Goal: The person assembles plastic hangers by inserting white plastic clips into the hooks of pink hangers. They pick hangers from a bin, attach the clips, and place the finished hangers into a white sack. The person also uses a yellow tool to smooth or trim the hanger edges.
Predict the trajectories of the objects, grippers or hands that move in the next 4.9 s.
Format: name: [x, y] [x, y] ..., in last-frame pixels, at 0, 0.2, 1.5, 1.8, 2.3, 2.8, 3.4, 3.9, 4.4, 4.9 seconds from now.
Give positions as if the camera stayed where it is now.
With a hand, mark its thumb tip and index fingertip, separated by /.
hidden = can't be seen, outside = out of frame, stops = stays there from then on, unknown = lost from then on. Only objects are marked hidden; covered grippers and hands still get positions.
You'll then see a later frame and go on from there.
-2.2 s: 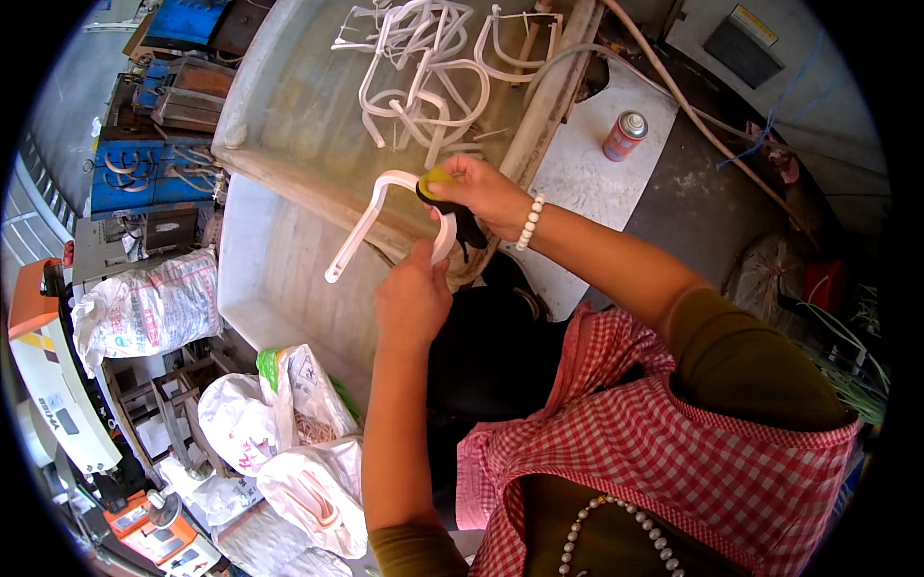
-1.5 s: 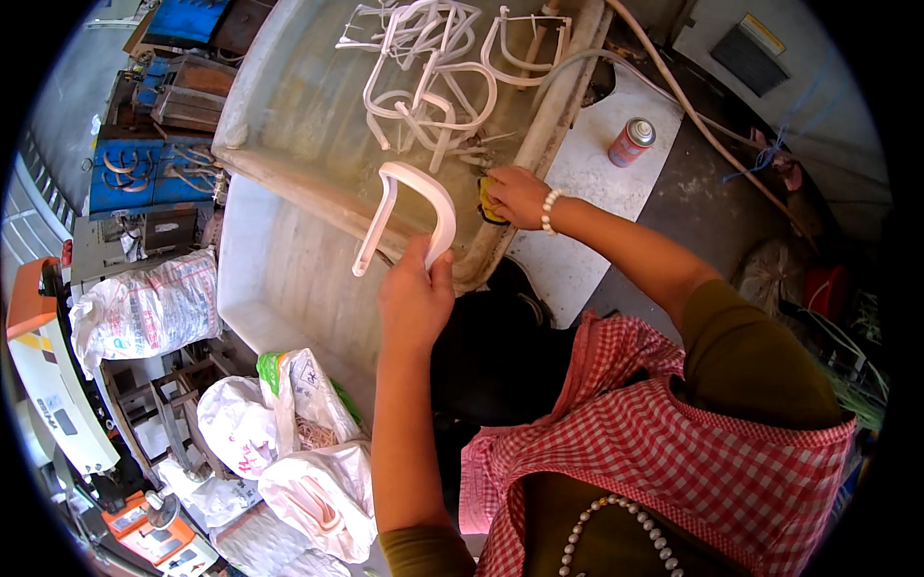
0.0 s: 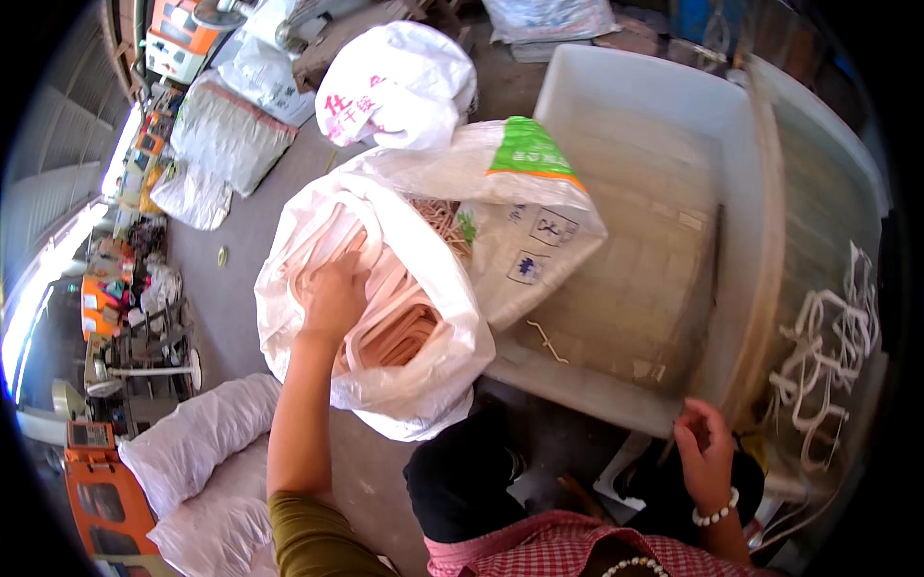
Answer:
pink curved plastic hanger piece: [351, 231] [369, 241] hidden hidden hidden hidden hidden hidden hidden hidden
white sack of pink hangers: [372, 306] [372, 306] [263, 379] [245, 355] [272, 340] [268, 347] [311, 353] [317, 345] [325, 333] [362, 322]
left hand: [367, 275]/[361, 254] [385, 273]/[379, 249] [227, 401]/[244, 403] [219, 386]/[237, 390] [314, 332]/[301, 327] [368, 268]/[371, 278] [355, 356]/[359, 354] [273, 392]/[264, 398] [269, 400]/[282, 397] [274, 446]/[294, 444]
right hand: [677, 431]/[687, 402] [682, 409]/[685, 391] [264, 321]/[295, 321] [225, 271]/[258, 273] [287, 266]/[316, 268] [271, 291]/[303, 288] [314, 288]/[350, 280] [299, 301]/[334, 278] [313, 252]/[339, 228] [302, 228]/[295, 167]

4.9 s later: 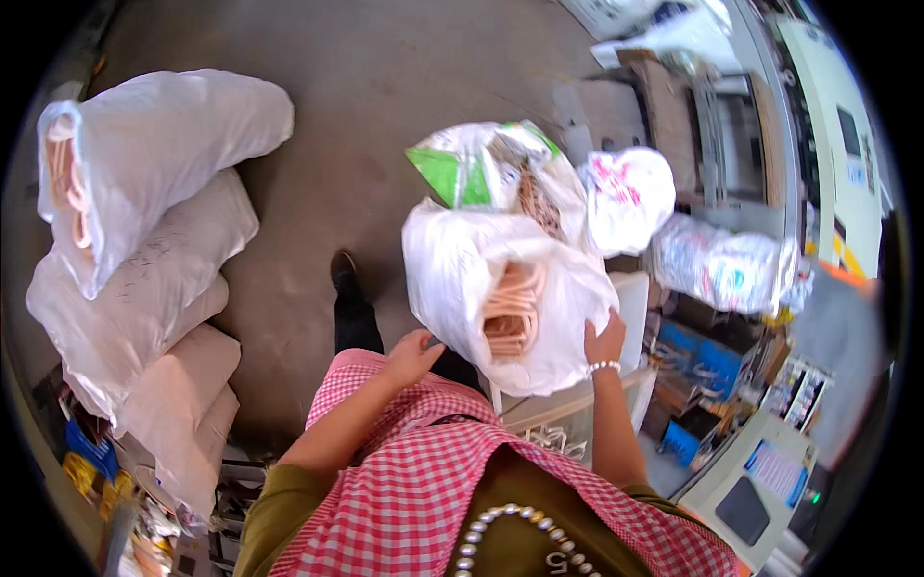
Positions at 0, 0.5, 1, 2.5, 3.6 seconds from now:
white sack of pink hangers: [508, 299] [506, 265] [506, 265] [506, 265] hidden
left hand: [440, 346]/[424, 331] [271, 180]/[267, 182] [236, 68]/[236, 80] unknown
right hand: [586, 323]/[612, 307] [494, 301]/[500, 298] outside outside unknown

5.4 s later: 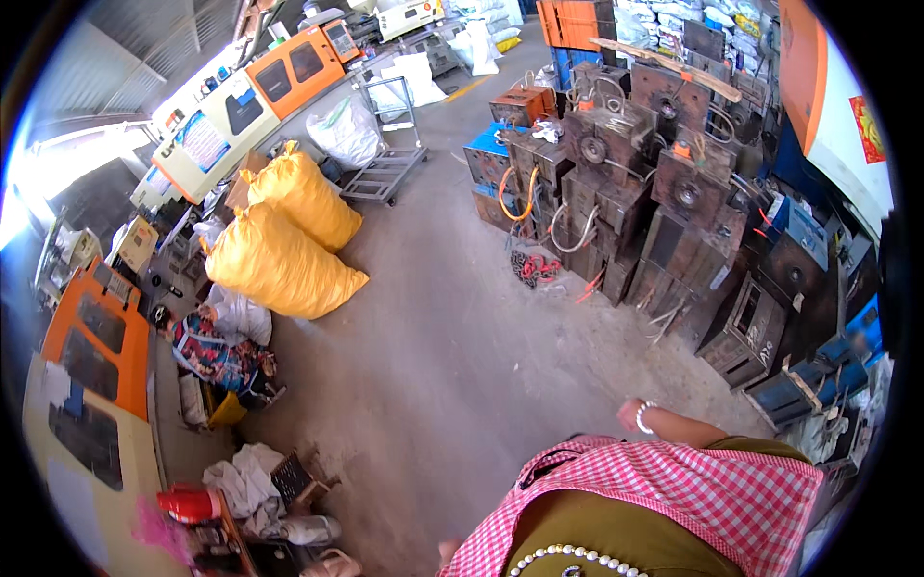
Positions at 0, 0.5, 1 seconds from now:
left hand: [461, 536]/[459, 541] [412, 365]/[414, 367] [380, 327]/[382, 330]
right hand: [623, 425]/[622, 425] [583, 348]/[585, 346] [496, 228]/[496, 227]

